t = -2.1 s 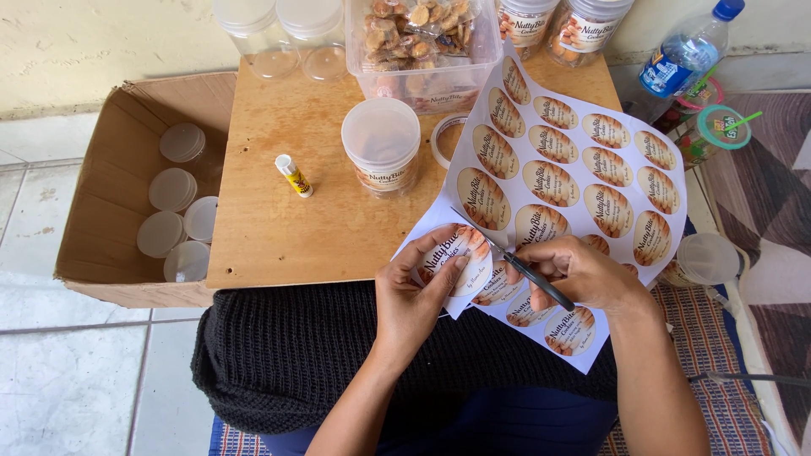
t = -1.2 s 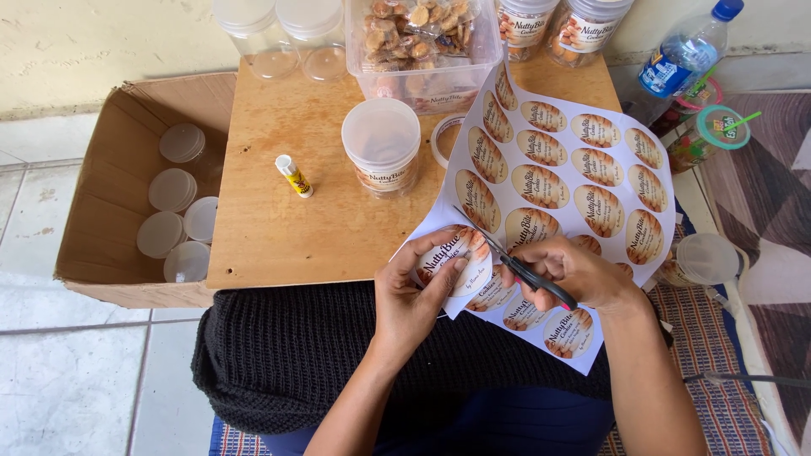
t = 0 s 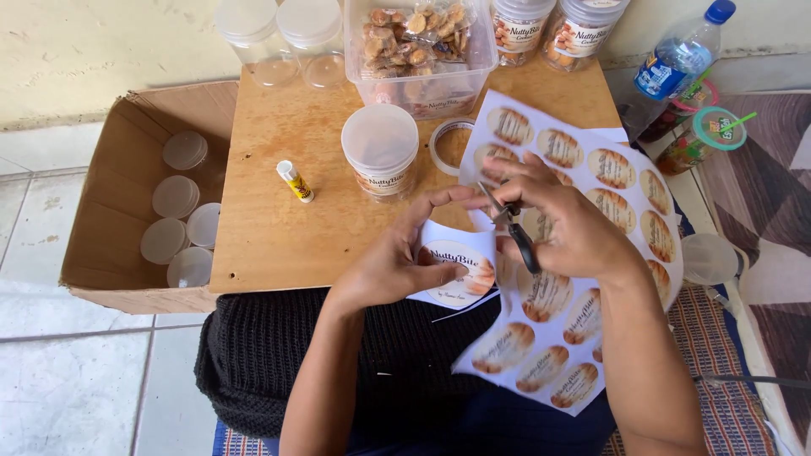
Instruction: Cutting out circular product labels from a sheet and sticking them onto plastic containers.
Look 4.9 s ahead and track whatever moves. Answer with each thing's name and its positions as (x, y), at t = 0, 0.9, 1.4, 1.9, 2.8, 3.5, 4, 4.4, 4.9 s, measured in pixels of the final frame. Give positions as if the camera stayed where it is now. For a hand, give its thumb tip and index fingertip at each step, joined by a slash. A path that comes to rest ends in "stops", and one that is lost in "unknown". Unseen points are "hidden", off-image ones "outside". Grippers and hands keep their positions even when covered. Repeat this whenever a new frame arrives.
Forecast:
black-handled scissors: (511, 225) (609, 140) (609, 153) (655, 159) (514, 304) (508, 317) (507, 308) (507, 294) (508, 292)
sheet of round labels: (570, 247) (571, 271) (565, 292) (544, 303) (565, 301) stops
single round label on a paper square: (456, 267) (488, 171) (489, 195) (489, 190) (482, 192) (480, 195) (478, 197) stops
left hand: (464, 272)/(471, 191) (442, 246)/(428, 231) (485, 220)/(490, 200) (490, 222)/(487, 195) (488, 222)/(480, 194) (484, 220)/(472, 197) (475, 220)/(469, 196) (478, 225)/(455, 193) (476, 225)/(474, 216)
right hand: (489, 250)/(494, 217) (568, 160)/(597, 140) (567, 187)/(591, 161) (601, 180)/(651, 134) (523, 349)/(494, 338) (517, 362)/(481, 349) (511, 350)/(482, 339) (516, 340)/(477, 321) (523, 334)/(477, 320)

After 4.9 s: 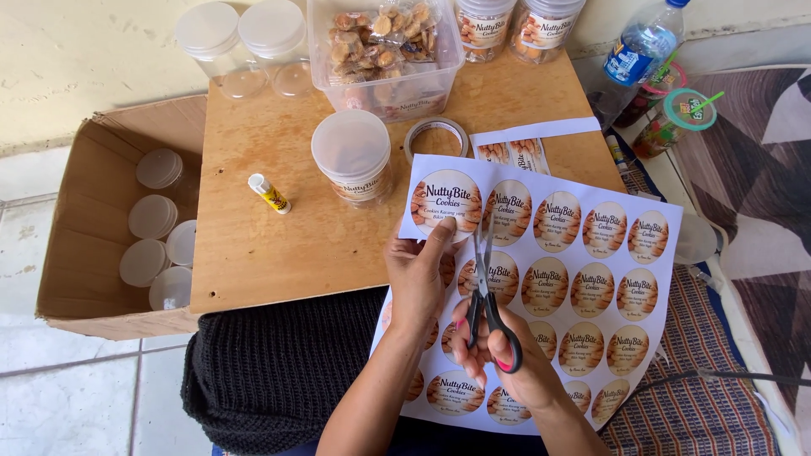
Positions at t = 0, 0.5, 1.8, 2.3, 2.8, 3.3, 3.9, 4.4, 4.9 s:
black-handled scissors: (483, 291) (490, 310) (479, 260) (476, 250) (479, 252) (477, 254) (476, 254) (476, 254) (483, 251)
left hand: (447, 226)/(444, 217) (444, 222)/(441, 212) (430, 214)/(434, 216) stops
right hand: (498, 334)/(455, 321) (514, 352)/(468, 350) (487, 298)/(449, 281) (482, 284)/(450, 266) (489, 286)/(447, 264) (486, 285)/(448, 273) (488, 283)/(447, 273) (482, 285)/(452, 280) (478, 278)/(462, 280)

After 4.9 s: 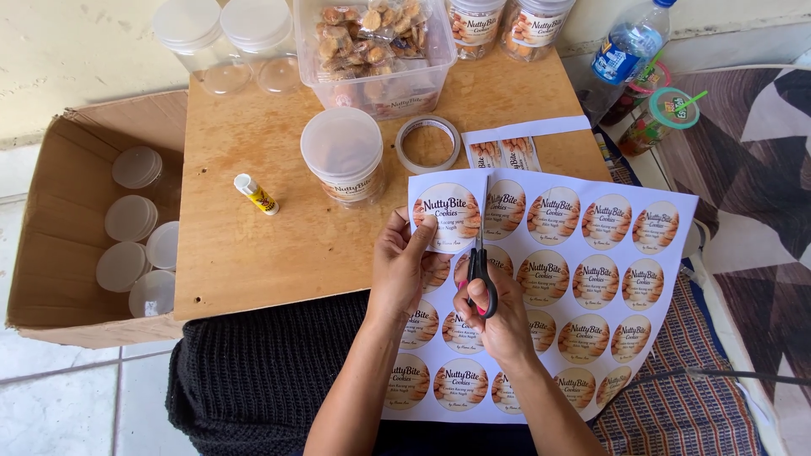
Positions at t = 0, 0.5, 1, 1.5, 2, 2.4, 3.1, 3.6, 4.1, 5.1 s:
black-handled scissors: (479, 251) (496, 221) (506, 185) (497, 182) (505, 154) (517, 138) (573, 177) (525, 218) (493, 264) (497, 249)
sheet of round labels: (545, 299) (554, 277) (570, 245) (572, 238) (577, 206) stops
single round label on a paper square: (446, 217) (461, 193) (469, 170) (458, 165) (442, 169) (447, 172) (474, 190) (453, 187) (457, 186) (467, 200)
left hand: (429, 219)/(428, 217) (445, 199)/(442, 195) (455, 173)/(454, 169) (446, 169)/(442, 166) (430, 178)/(429, 176) (437, 183)/(433, 181) (450, 199)/(424, 175) (459, 201)/(451, 198) (461, 209)/(451, 211) (476, 219)/(468, 226)
right hand: (473, 278)/(458, 280) (489, 244)/(478, 247) (496, 202)/(498, 217) (486, 203)/(489, 212) (499, 172)/(493, 180) (503, 153)/(499, 163) (509, 189)/(539, 175) (495, 251)/(503, 230) (469, 304)/(471, 278) (486, 287)/(475, 264)

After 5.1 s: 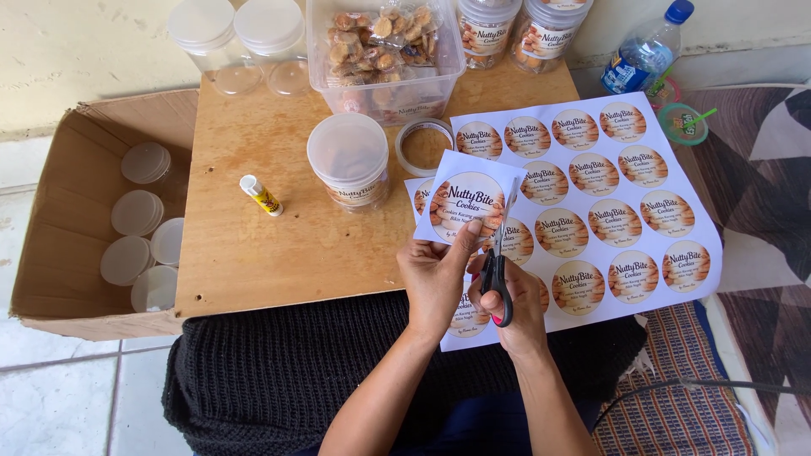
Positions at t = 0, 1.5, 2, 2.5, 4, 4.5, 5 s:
left hand: (475, 227)/(467, 233) (476, 232)/(463, 234) (481, 233)/(465, 233) (479, 233)/(465, 233) (477, 239)/(462, 240) (472, 245)/(459, 242) (466, 245)/(456, 242)
right hand: (483, 295)/(473, 272) (478, 293)/(476, 275) (480, 296)/(479, 275) (484, 294)/(483, 274) (491, 301)/(487, 281) (490, 306)/(487, 282) (496, 306)/(489, 281)

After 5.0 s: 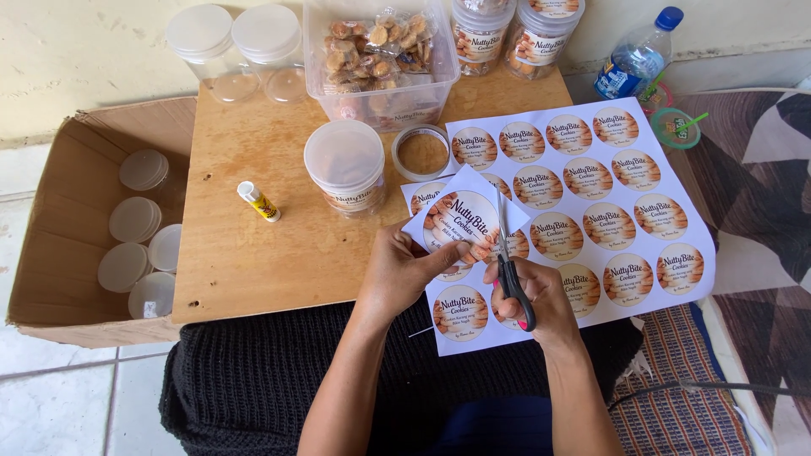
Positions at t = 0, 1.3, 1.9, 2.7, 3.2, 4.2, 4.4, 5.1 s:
black-handled scissors: (506, 261) (487, 266) (487, 268) (491, 267) (491, 265) (494, 268) (493, 268) (487, 274)
left hand: (465, 247)/(455, 243) (476, 233)/(462, 234) (476, 239)/(463, 248) (474, 240)/(462, 250) (472, 245)/(458, 251) (469, 252)/(454, 256) (470, 252)/(454, 255) (474, 236)/(460, 252)
right hand: (494, 307)/(488, 282) (462, 304)/(464, 283) (466, 307)/(468, 287) (472, 309)/(469, 287) (478, 309)/(473, 284) (480, 313)/(475, 286) (479, 312)/(477, 287) (467, 315)/(466, 292)

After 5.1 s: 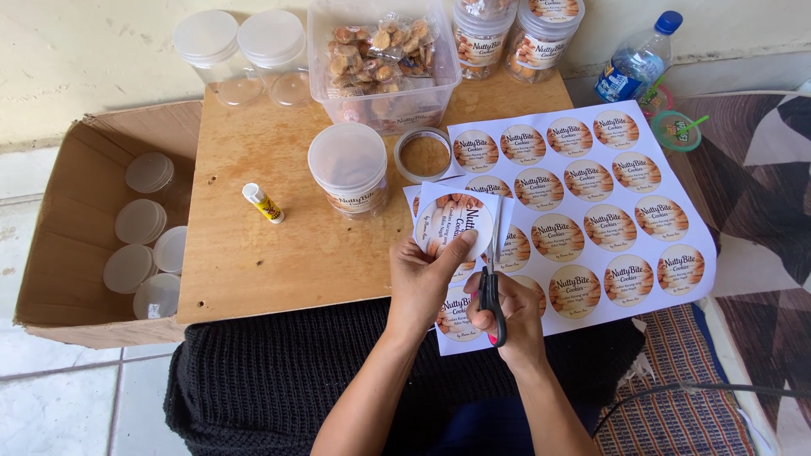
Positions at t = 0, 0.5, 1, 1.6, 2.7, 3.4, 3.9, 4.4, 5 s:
left hand: (476, 237)/(462, 252) (475, 241)/(463, 258) (474, 246)/(460, 259) (475, 249)/(462, 262) (470, 254)/(457, 264) (472, 244)/(457, 247) (473, 235)/(463, 242) (471, 251)/(457, 263) (470, 250)/(454, 267)

